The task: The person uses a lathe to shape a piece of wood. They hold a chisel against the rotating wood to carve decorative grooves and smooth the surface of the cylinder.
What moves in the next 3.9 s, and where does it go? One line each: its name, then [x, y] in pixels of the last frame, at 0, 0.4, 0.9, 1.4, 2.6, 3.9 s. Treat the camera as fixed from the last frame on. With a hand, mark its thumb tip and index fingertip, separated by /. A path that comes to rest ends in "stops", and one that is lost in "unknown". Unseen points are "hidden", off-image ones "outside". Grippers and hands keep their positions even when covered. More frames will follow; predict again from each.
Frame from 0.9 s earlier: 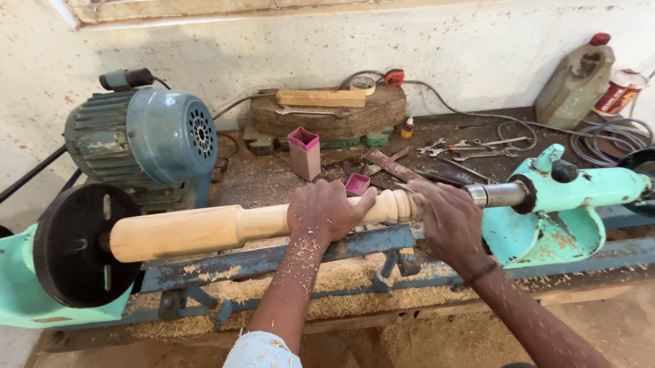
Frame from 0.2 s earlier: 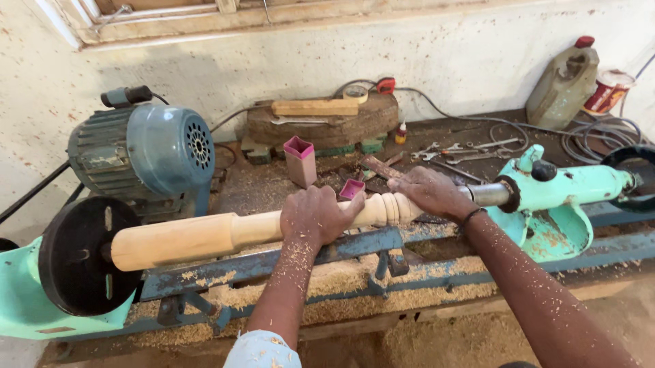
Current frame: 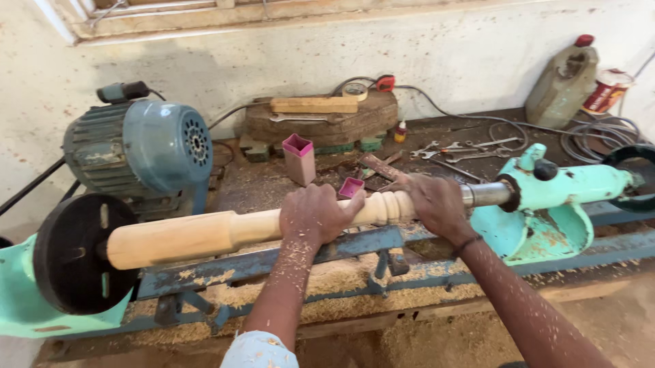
right hand: [406, 177]/[402, 189] [407, 202]/[396, 195] [381, 181]/[397, 194] [411, 217]/[403, 193] [369, 183]/[379, 173] [389, 187]/[387, 180]

